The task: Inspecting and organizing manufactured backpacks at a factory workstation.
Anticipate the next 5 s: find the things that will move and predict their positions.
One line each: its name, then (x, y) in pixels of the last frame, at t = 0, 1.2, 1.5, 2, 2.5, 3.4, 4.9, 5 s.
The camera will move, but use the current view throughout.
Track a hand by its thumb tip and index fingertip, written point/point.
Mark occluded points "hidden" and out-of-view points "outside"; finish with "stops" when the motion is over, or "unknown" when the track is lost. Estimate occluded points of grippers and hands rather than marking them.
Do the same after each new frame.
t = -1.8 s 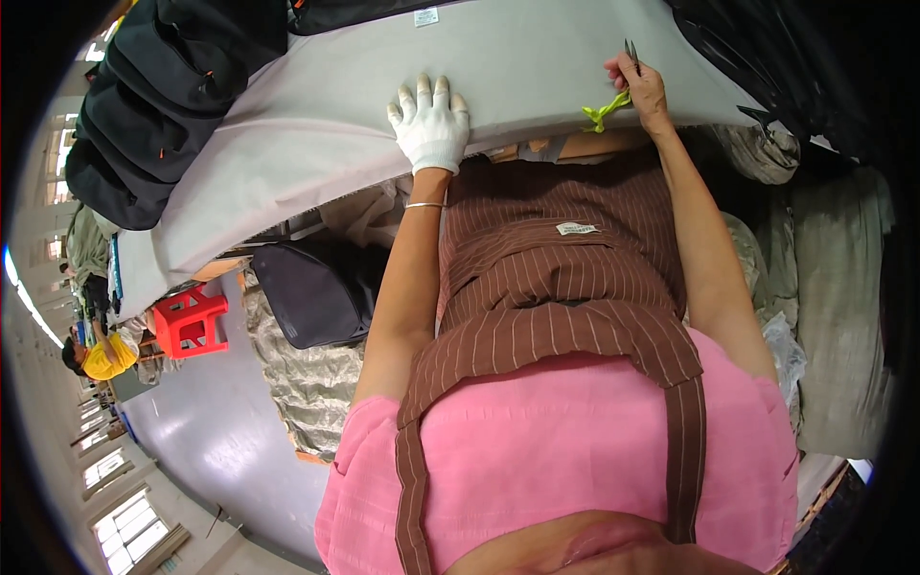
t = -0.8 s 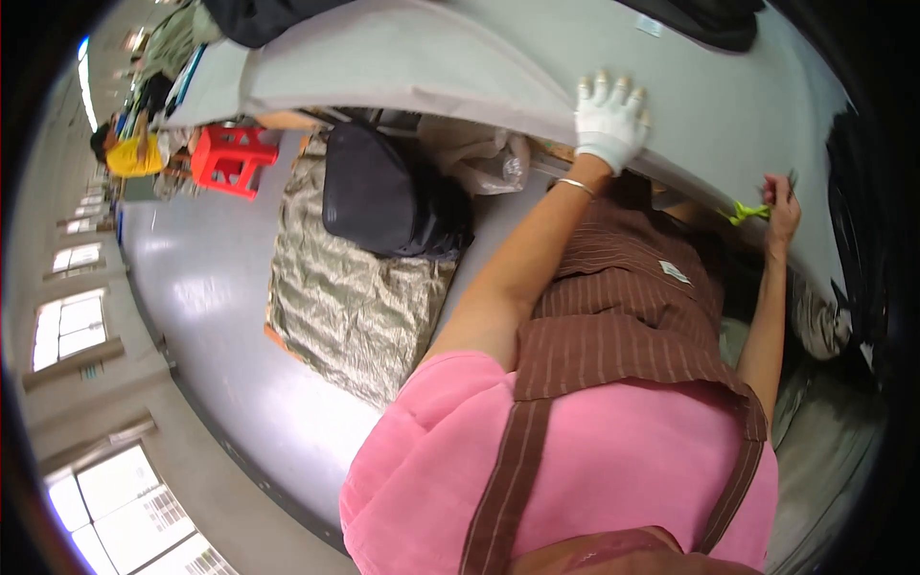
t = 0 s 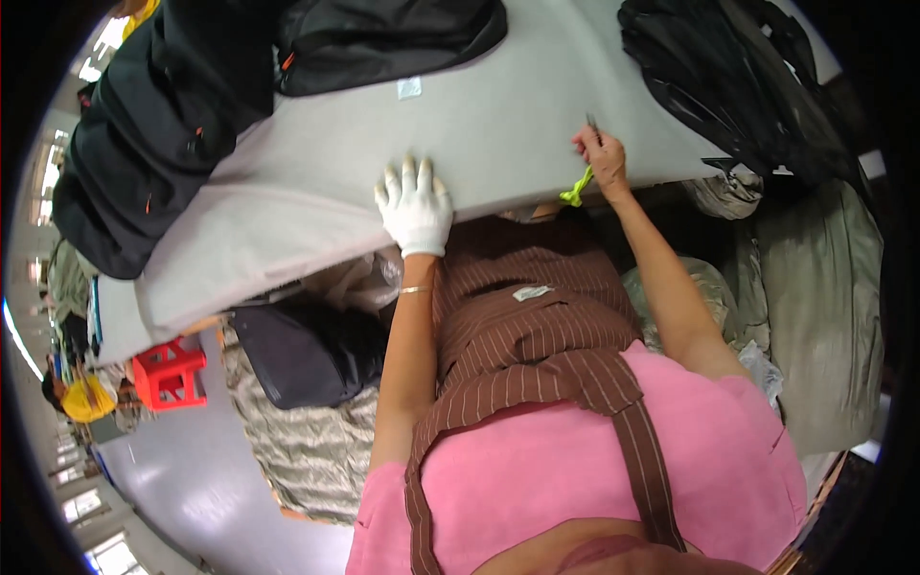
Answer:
metal thread snips with neon yellow cord: (595, 132) (775, 97) hidden (635, 225) (639, 160) (504, 68) (650, 120) (628, 141)
black backpack with orange zipper pull: hidden (777, 77) (765, 31) (503, 132) (495, 103) (518, 88) (517, 58) (518, 61)
left hand: (433, 180)/(425, 161) (427, 188)/(421, 169) (430, 190)/(422, 169) (409, 167)/(420, 159) (376, 71)/(416, 54) (403, 53)/(435, 52) (384, 75)/(395, 57) (400, 102)/(413, 87)
right hand: (582, 126)/(574, 141) (774, 97)/(776, 90) unknown

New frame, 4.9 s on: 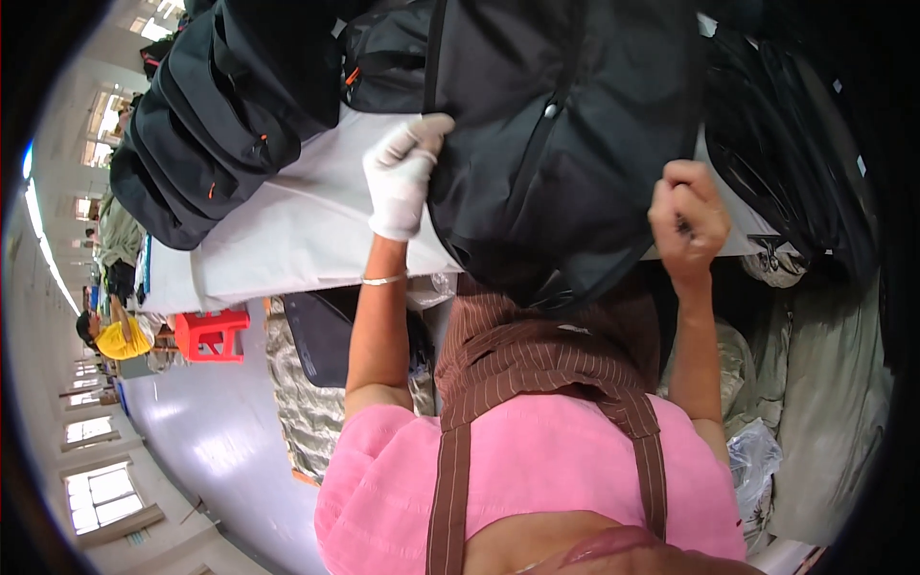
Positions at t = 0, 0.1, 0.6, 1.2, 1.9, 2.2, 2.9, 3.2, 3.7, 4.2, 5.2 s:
metal thread snips with neon yellow cord: (683, 227) (657, 243) (673, 237) (757, 203) (723, 227) (714, 233) (692, 245) (682, 220) (815, 210) (734, 182) (648, 134)
black backpack with orange zipper pull: (563, 144) (568, 138) (588, 126) (624, 113) (595, 124) (595, 118) (555, 140) (608, 178) (647, 196) (600, 204) (589, 208)
left hand: (436, 139)/(448, 121) (453, 158)/(467, 143) (515, 131)/(486, 116) (537, 134)/(512, 135) (541, 203)/(574, 189) (534, 217)/(567, 199) (523, 274)/(542, 273) (541, 245)/(580, 228) (510, 220)/(526, 226) (496, 236)/(521, 225) (525, 239)/(532, 228)
right hand: (659, 186)/(672, 210) (644, 192)/(656, 216) (650, 200)/(661, 219) (722, 180)/(754, 126) (677, 207)/(696, 158) (666, 218)/(684, 167) (644, 223)/(663, 186) (637, 203)/(646, 160) (792, 180)/(798, 161) (704, 169)/(708, 146) (643, 146)/(624, 105)

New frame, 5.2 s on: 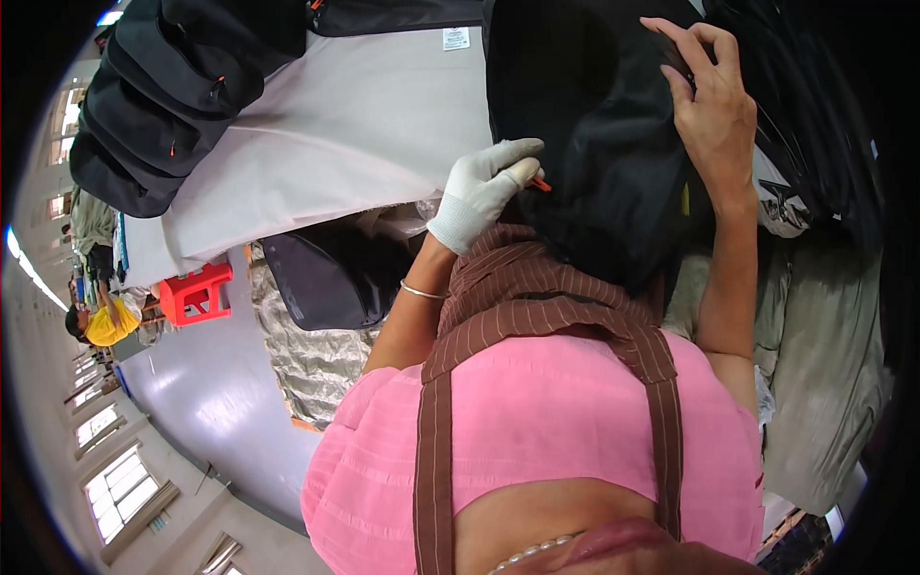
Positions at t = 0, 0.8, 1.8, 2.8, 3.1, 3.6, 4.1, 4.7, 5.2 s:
metal thread snips with neon yellow cord: (676, 57) (566, 157) (565, 169) (565, 187) (565, 187) (571, 181) (559, 187) (559, 191) (569, 186)
black backpack with orange zipper pull: (604, 129) (604, 104) (610, 113) (612, 120) stops
left hand: (528, 161)/(534, 149) (518, 155)/(532, 149) (520, 160)/(530, 151) (520, 178)/(531, 163) stops
right hand: (669, 69)/(651, 23) (587, 158)/(552, 131) (579, 175)/(567, 158) (578, 201)/(573, 178) (578, 202)/(573, 180) (579, 193)/(581, 177) (573, 199)/(573, 180) (569, 201)/(573, 184) (576, 197)/(579, 177)

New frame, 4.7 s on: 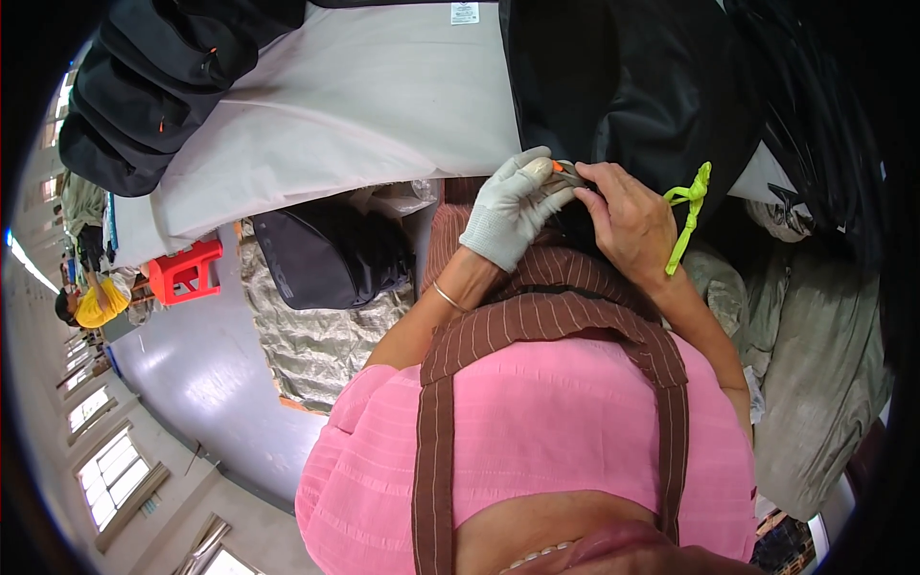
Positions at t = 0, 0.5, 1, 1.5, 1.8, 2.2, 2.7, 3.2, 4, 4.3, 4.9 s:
metal thread snips with neon yellow cord: (571, 178) (582, 174) (595, 193) (618, 176) (583, 124) (643, 155) (657, 165) (646, 161) (640, 144) (665, 163) (684, 147)
left hand: (532, 162)/(543, 152) (531, 164)/(540, 153) (539, 196)/(549, 186) (574, 217)/(582, 223) (576, 224)/(577, 223) (571, 137)/(580, 127) (610, 163)/(594, 124) (524, 143)/(504, 91) (552, 140)/(558, 81) (577, 144)/(567, 114) (580, 167)/(570, 190)
right hand: (581, 190)/(587, 172) (588, 186)/(593, 166) (586, 198)/(587, 187) (602, 172)/(594, 161) (595, 133)/(584, 121) (616, 148)/(607, 139) (633, 153)/(623, 146) (630, 147)/(623, 136) (602, 166)/(603, 130) (623, 171)/(627, 159) (637, 156)/(643, 136)

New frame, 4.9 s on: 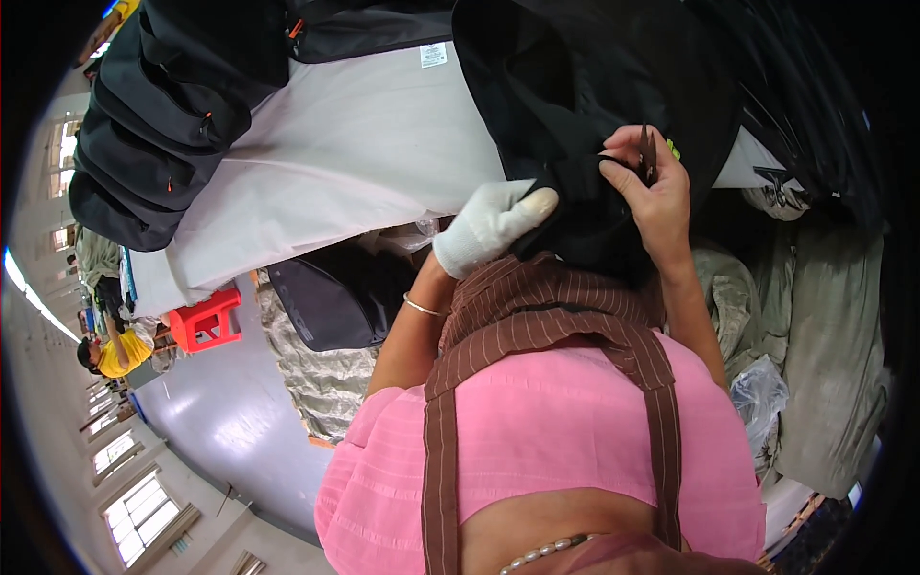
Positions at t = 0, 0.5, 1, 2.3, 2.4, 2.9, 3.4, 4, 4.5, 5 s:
metal thread snips with neon yellow cord: (647, 154) (615, 159) (577, 166) (764, 139) (748, 162) (736, 177) (770, 76) hidden hidden (772, 277)
black backpack with orange zipper pull: (371, 26) (371, 26) (371, 26) (371, 26) (371, 26) (371, 26) (371, 26) (454, 41) (428, 42) (684, 159)
black backpack with orange zipper pull: (599, 122) (601, 118) (597, 118) (603, 93) (607, 91) (614, 100) outside outside outside (601, 73)
left hand: (550, 194)/(546, 215) (498, 136)/(559, 149) (551, 178)/(571, 179) (483, 128)/(469, 121) (519, 135)/(511, 128) (534, 156)/(539, 142) outside (323, 47)/(317, 48) (320, 55)/(333, 53) unknown
right hand: (602, 172)/(604, 152) (548, 265)/(525, 242) (573, 177)/(576, 141) (742, 130)/(768, 120) (724, 142)/(747, 138) (717, 164)/(728, 160) (754, 54)/(764, 40) outside (529, 1)/outside (765, 256)/(776, 229)

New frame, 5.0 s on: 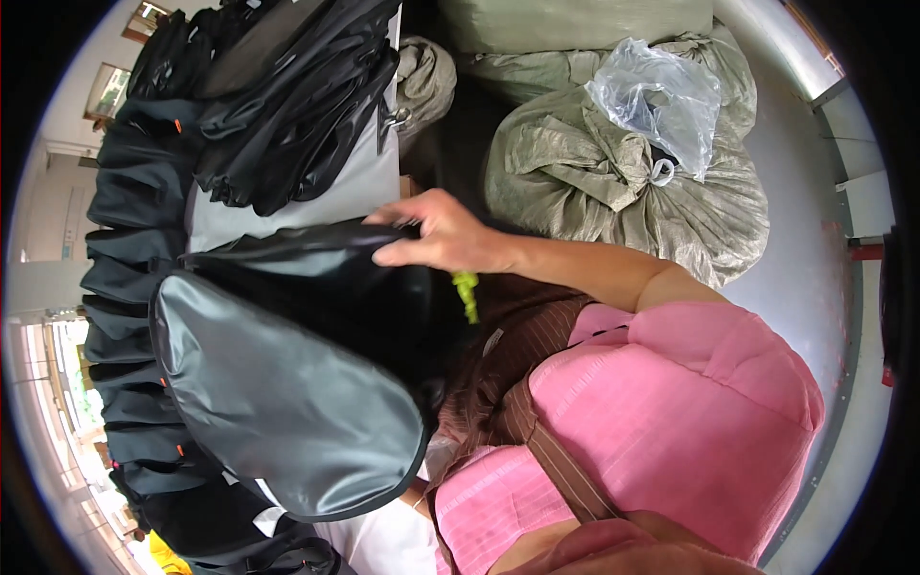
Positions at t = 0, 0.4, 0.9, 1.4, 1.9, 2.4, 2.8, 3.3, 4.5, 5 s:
metal thread snips with neon yellow cord: (407, 227) (760, 149) hidden hidden hidden (210, 197) (334, 394) (382, 247) (335, 260) hidden
black backpack with orange zipper pull: (345, 302) (707, 114) (608, 154) stops
black backpack with orange zipper pull: (287, 395) (679, 197) (684, 150) (615, 140) stops
black backpack with glossy lining: (266, 65) (266, 65) (266, 65) (266, 65) (274, 45) (234, 290) (302, 339) (343, 353) (338, 362) (348, 358)
left hand: (168, 367)/(164, 342) (396, 30)/(375, 1) (609, 265)/(611, 249) (478, 238)/(474, 218) (423, 339)/(417, 324) (290, 400)/(276, 388) (368, 431)/(352, 434) (414, 321)/(361, 313) (298, 429)/(274, 404) (421, 327)/(382, 306)
right hand: (379, 260)/(362, 235) (733, 139)/(727, 117) (764, 216)/(765, 215) (547, 18)/(534, 13) (268, 46)/(270, 32) (206, 251)/(192, 244) (345, 409)/(325, 400) (371, 274)/(372, 284) (322, 282)/(321, 291) (332, 203)/(315, 221)

